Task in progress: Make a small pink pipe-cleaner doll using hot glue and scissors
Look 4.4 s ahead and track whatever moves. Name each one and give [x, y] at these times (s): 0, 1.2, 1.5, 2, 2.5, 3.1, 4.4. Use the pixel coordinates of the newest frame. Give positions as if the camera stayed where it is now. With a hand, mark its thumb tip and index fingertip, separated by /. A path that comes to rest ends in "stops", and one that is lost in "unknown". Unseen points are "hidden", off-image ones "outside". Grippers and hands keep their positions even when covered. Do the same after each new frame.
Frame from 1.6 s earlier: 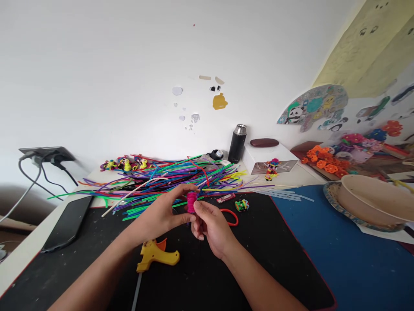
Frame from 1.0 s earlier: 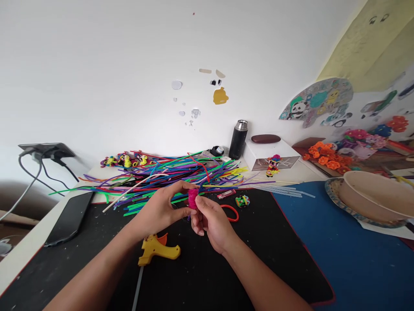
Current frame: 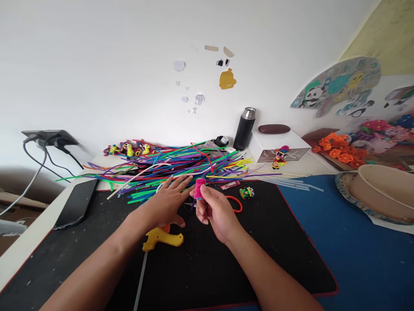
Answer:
left hand: [180, 222]/[198, 190] [197, 203]/[202, 180] [197, 203]/[204, 180] [196, 200]/[201, 181] [196, 203]/[202, 175] [193, 196]/[197, 175] [196, 197]/[198, 179]
right hand: [201, 183]/[191, 196] [199, 185]/[198, 206] [195, 188]/[196, 204] [200, 186]/[195, 205] [200, 185]/[200, 202] [201, 185]/[200, 196] [195, 189]/[195, 204]

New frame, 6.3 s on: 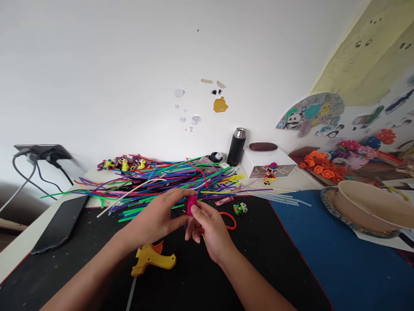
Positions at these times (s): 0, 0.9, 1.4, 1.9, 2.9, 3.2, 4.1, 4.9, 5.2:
left hand: [189, 215]/[197, 195] [189, 216]/[197, 197] [193, 218]/[200, 202] [191, 218]/[201, 202] [191, 209]/[196, 191] [191, 206]/[195, 185] [187, 194]/[188, 187] [187, 193]/[188, 189] [185, 191]/[186, 186]
right hand: [191, 204]/[186, 211] [194, 202]/[187, 211] [192, 203]/[189, 218] [196, 201]/[191, 213] [195, 202]/[187, 209] [192, 203]/[185, 211] [192, 202]/[185, 212] [190, 204]/[186, 213] [193, 202]/[188, 216]

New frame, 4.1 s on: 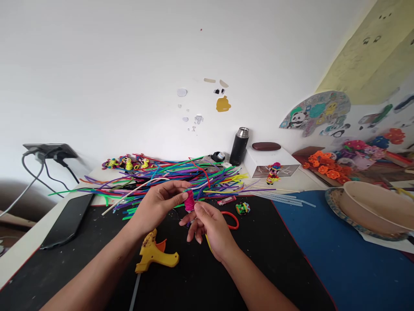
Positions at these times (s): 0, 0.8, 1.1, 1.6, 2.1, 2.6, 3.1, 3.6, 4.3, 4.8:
left hand: [190, 193]/[191, 186] [190, 192]/[191, 188] [188, 190]/[189, 185] [188, 190]/[190, 185] [190, 191]/[192, 186] [188, 188]/[189, 184] [192, 192]/[192, 188] [192, 192]/[192, 189] [198, 198]/[202, 194] [199, 198]/[203, 191]
right hand: [195, 201]/[188, 211] [193, 204]/[189, 212] [196, 201]/[191, 215] [198, 200]/[191, 214] [200, 200]/[190, 214] [202, 196]/[192, 211] [197, 200]/[192, 216] [200, 197]/[193, 215] [193, 203]/[189, 215] [194, 203]/[191, 213]

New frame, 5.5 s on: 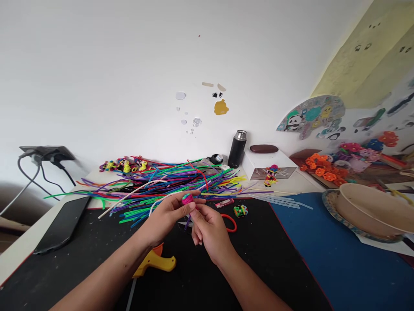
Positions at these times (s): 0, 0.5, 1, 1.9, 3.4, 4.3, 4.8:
pink coiled pipe-cleaner doll body: [189, 203] [188, 203] [189, 202] [192, 204] [193, 200] [190, 202] [163, 205]
left hand: [198, 202]/[202, 192] [198, 204]/[203, 192] [197, 201]/[202, 187] [189, 197]/[197, 190] [195, 203]/[202, 195] [192, 201]/[198, 196] [167, 207]/[174, 197]
right hand: [190, 205]/[183, 210] [190, 205]/[183, 212] [191, 205]/[184, 212] [193, 204]/[190, 219] [194, 204]/[194, 219] [193, 205]/[187, 215] [192, 200]/[186, 212]

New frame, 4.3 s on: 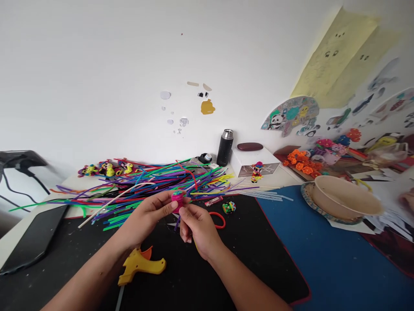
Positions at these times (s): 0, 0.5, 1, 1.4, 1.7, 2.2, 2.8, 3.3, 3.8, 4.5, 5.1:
pink coiled pipe-cleaner doll body: [178, 203] [150, 208] [141, 221] [137, 232] [137, 232] [124, 227] [108, 225] [90, 215] [131, 207] [155, 202] [148, 194]
yellow hot glue gun: [137, 263] [137, 263] [137, 263] [137, 263] [137, 263] [137, 263] [139, 263] [137, 248] [169, 196] [190, 188] [184, 193]
left hand: [180, 202]/[186, 197] [154, 210]/[161, 199] [143, 225]/[152, 213] [137, 230]/[152, 223] [137, 231]/[151, 227] [125, 224]/[136, 219] [108, 220]/[121, 213] [90, 210]/[103, 205] [134, 200]/[141, 189] [157, 208]/[162, 188] [152, 198]/[152, 190]
right hand: [180, 206]/[176, 216] [180, 201]/[174, 214] [157, 215]/[157, 223] [142, 228]/[141, 216] [141, 232]/[139, 216] [144, 234]/[144, 219] [138, 284]/[147, 257] [139, 260]/[139, 248] [171, 197]/[164, 204] [189, 189]/[182, 197] [184, 193]/[174, 209]

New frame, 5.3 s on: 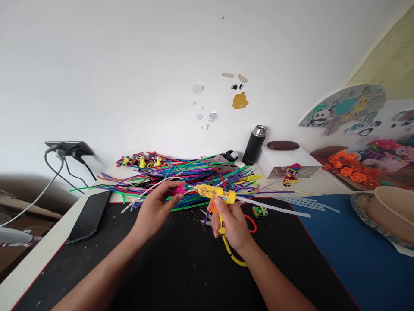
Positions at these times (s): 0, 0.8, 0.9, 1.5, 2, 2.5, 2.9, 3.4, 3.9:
right hand: [217, 195]/[207, 211] [215, 197]/[207, 219] [215, 197]/[207, 219] [215, 196]/[210, 220] stops

